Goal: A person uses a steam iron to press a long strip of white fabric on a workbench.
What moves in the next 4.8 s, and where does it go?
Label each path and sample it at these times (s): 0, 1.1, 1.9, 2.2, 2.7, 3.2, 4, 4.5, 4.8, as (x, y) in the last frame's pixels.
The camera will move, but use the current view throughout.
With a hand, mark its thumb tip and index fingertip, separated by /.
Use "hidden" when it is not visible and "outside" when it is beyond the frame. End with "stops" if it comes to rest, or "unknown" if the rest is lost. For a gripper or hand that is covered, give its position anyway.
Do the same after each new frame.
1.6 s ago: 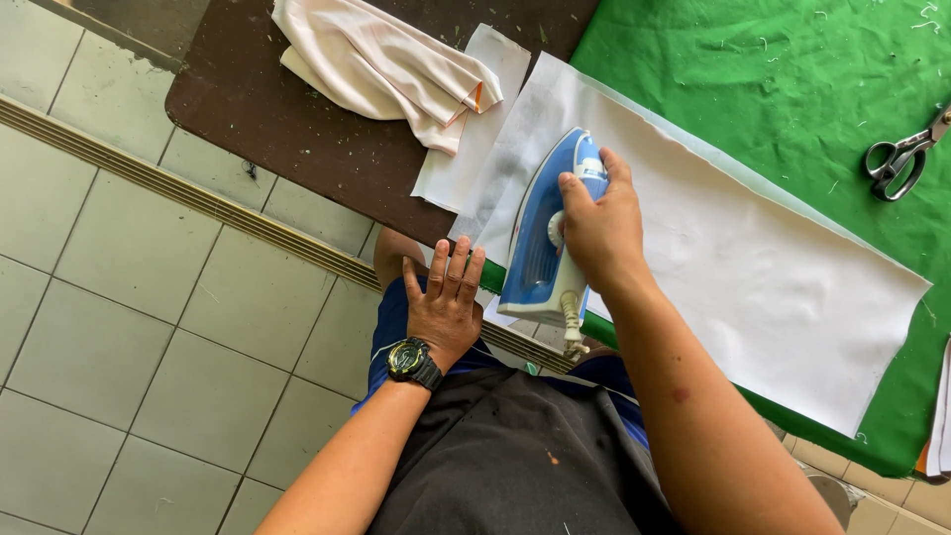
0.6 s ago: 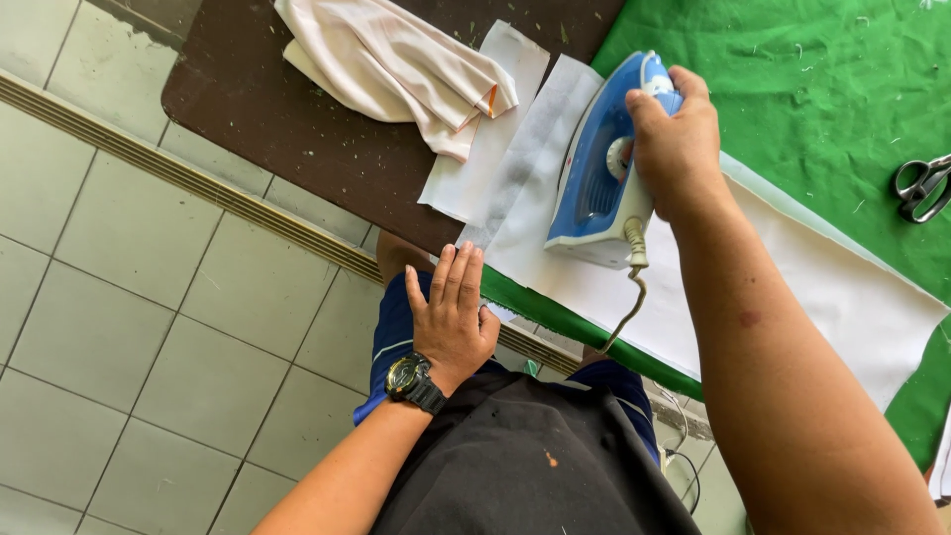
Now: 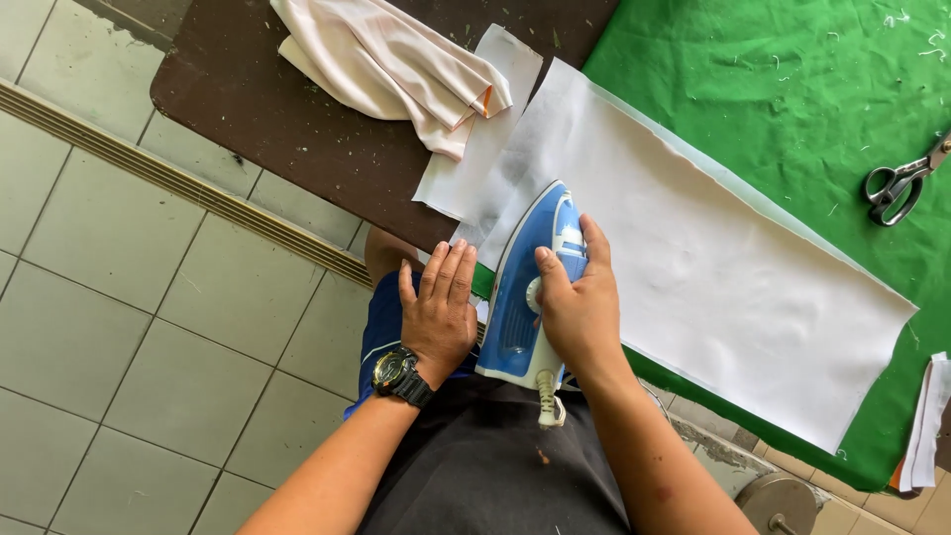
blue and white steam iron: (535, 290) (637, 153) (656, 284) (659, 286) (692, 203) (678, 288) (721, 207) (728, 181) (724, 178)
long white fabric strip: (679, 259) (679, 259) (698, 264) stops
left hand: (459, 296)/(473, 248) (557, 263)/(551, 201) (538, 194)/(535, 182) (545, 201)/(542, 155) (591, 272)/(587, 212) (588, 276)/(576, 214) (636, 277)/(615, 208) (649, 306)/(640, 232) (651, 306)/(643, 231)
right hand: (543, 247)/(584, 217) (651, 96)/(677, 66) (661, 261)/(677, 220) (661, 258)/(676, 218) (692, 162)/(705, 119) (671, 272)/(672, 225) (688, 174)/(721, 158) (697, 137)/(731, 123) (695, 140)/(725, 120)

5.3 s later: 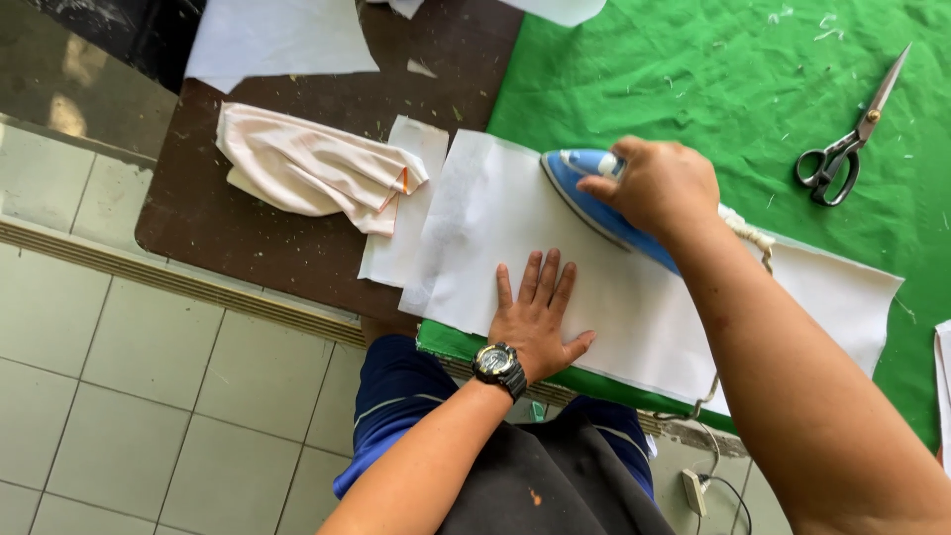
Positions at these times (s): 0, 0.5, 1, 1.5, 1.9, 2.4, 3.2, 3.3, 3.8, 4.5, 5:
blue and white steam iron: (626, 204) (638, 231) (672, 270) (691, 236) (713, 281) (722, 252) (743, 293) (755, 278) (751, 292) (714, 383) (681, 388)
left hand: (594, 336)/(571, 267) (591, 329)/(560, 263) (601, 313)/(569, 250) (630, 344)/(609, 277) (630, 347)/(611, 278) (646, 386)/(636, 313) (640, 393)/(635, 322) (636, 404)/(631, 333) (587, 390)/(573, 324) (506, 338)/(468, 286) (434, 298)/(374, 263)
right hand: (589, 186)/(617, 159) (600, 212)/(627, 185) (632, 252)/(656, 223) (653, 218)/(676, 190) (678, 263)/(700, 234) (689, 230)/(713, 203) (710, 276)/(731, 247) (720, 260)/(742, 232) (718, 277)/(738, 247) (670, 387)/(688, 348) (637, 396)/(654, 355)

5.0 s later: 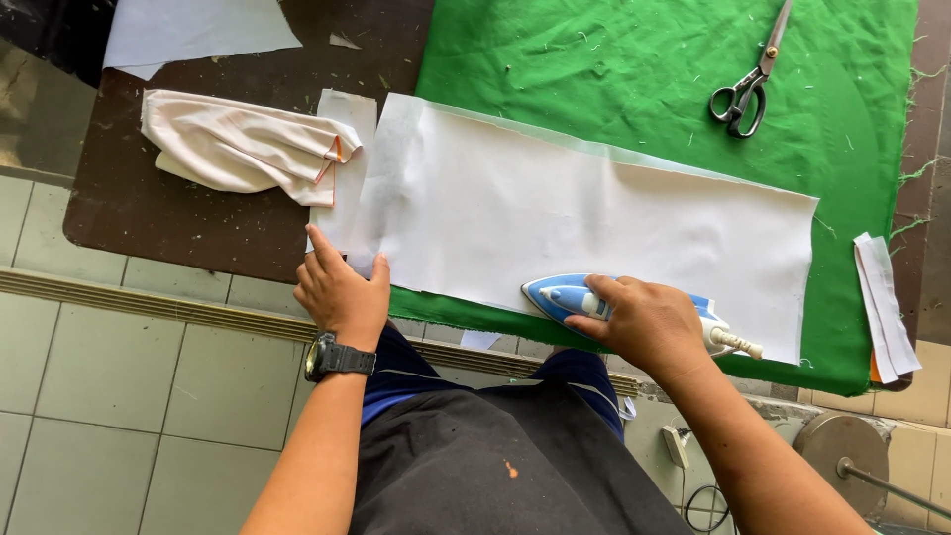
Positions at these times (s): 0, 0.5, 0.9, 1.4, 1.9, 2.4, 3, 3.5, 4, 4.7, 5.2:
blue and white steam iron: (617, 308) (573, 302) (523, 292) (481, 283) (516, 293) (497, 252) (492, 223) (446, 278) (442, 211) (411, 286) (452, 176)
long white fabric strip: (587, 236) (589, 234) (589, 231) (585, 230) (587, 234) (575, 227) (574, 232) (557, 224) stops
left hand: (380, 262)/(313, 230) (365, 256)/(360, 260) stops
right hand: (577, 321)/(589, 282) (527, 317)/(542, 278) (474, 308)/(490, 272) (431, 298)/(451, 264) (469, 308)/(484, 274) (456, 256)/(475, 224) (458, 194)/(491, 174) (433, 234)/(470, 208) (427, 161)/(458, 140) (395, 241)/(435, 215) (435, 122)/(465, 105)

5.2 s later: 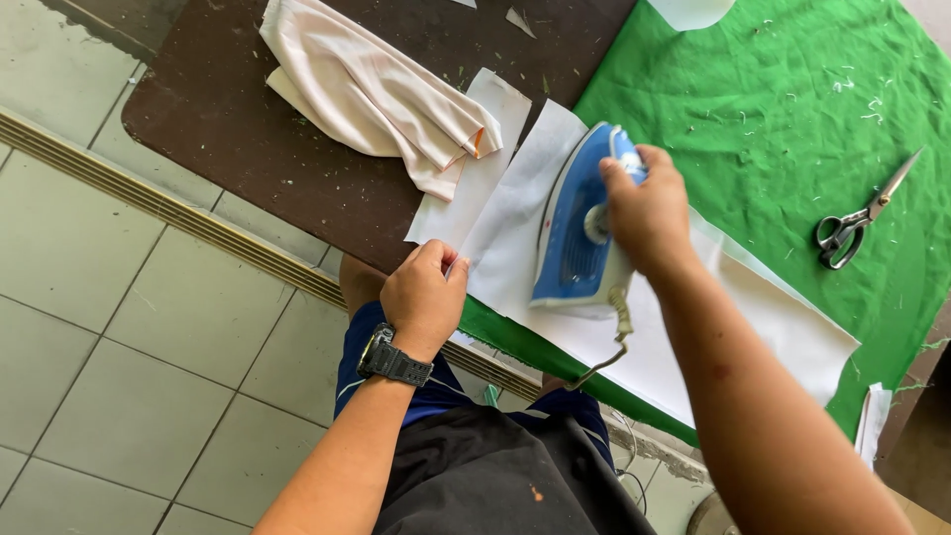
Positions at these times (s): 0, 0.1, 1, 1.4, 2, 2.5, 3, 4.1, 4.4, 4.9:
blue and white steam iron: (590, 218) (601, 204) (668, 341) (725, 293) (740, 426) (805, 333) (775, 413) (840, 363) (824, 390) (800, 449)
long white fabric strip: (654, 291) (653, 294) (678, 310) stops
left hand: (463, 264)/(453, 271) (463, 264)/(454, 270) (609, 312)/(611, 259) (614, 318)/(611, 262) (638, 340)/(640, 283) (651, 361)/(662, 297) (655, 364)/(657, 299) (678, 391)/(687, 327) (651, 369)/(653, 303) (609, 342)/(597, 275)
right hand: (606, 162)/(633, 152) (618, 142)/(644, 133) (672, 306)/(692, 276) (729, 256)/(746, 223) (710, 421)/(729, 386) (778, 291)/(816, 288) (743, 400)/(770, 378) (821, 336)/(850, 328) (799, 376)/(825, 359) (752, 442)/(782, 418)

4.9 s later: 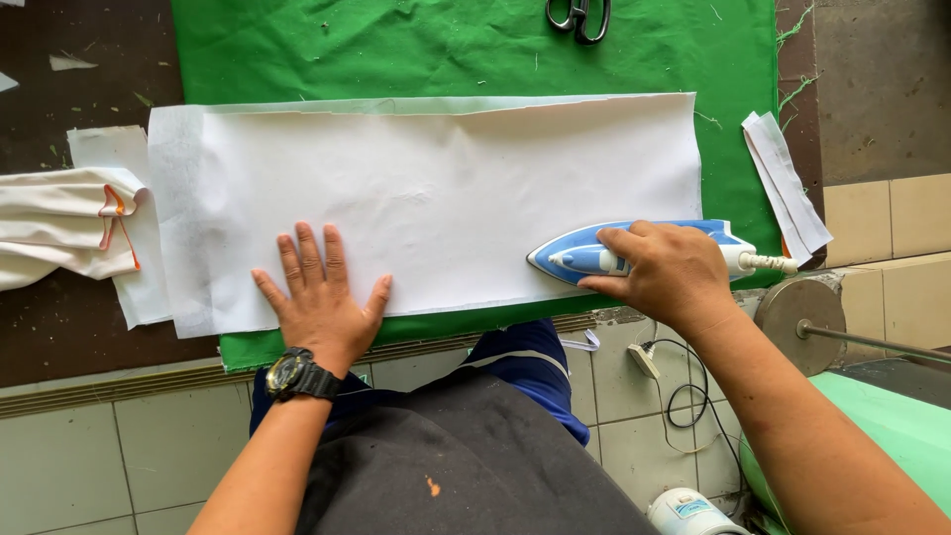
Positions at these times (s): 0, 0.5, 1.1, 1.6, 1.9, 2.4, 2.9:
blue and white steam iron: (636, 256) (606, 275) (548, 292) (501, 296) (494, 295) (521, 297) (435, 309)
long white fabric strip: (431, 211) (431, 211) (448, 199) (447, 205) (451, 200) stops
left hand: (387, 283)/(330, 230) (301, 297)/(225, 262) (201, 297)/(188, 299) (223, 295)/(226, 297) (247, 294)/(238, 298) (252, 293)/(245, 298) (255, 291)/(248, 297)
right hand: (589, 280)/(604, 237) (558, 307)/(570, 262) (498, 324)/(511, 280) (440, 324)/(458, 285) (436, 323)/(454, 283) (468, 328)/(483, 282) (375, 339)/(394, 297)

